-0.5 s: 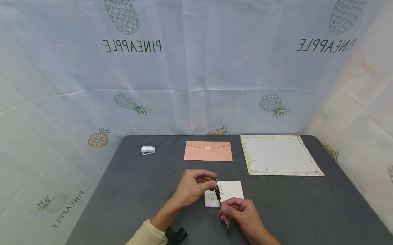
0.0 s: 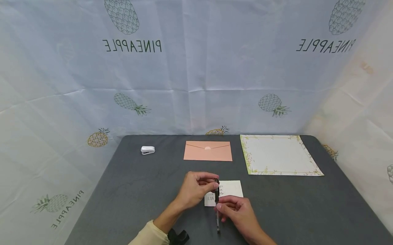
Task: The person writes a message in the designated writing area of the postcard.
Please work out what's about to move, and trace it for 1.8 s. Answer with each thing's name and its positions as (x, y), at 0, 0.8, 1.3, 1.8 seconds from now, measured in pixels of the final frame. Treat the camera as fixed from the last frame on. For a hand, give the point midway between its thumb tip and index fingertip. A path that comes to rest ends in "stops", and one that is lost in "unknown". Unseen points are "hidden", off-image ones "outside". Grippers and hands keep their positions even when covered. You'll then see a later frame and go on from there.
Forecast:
black and clear pen: (217, 207) (241, 198) (258, 196) (258, 200)
left hand: (219, 184) (197, 190) (182, 187) (181, 190)
right hand: (217, 207) (241, 198) (258, 198) (258, 201)

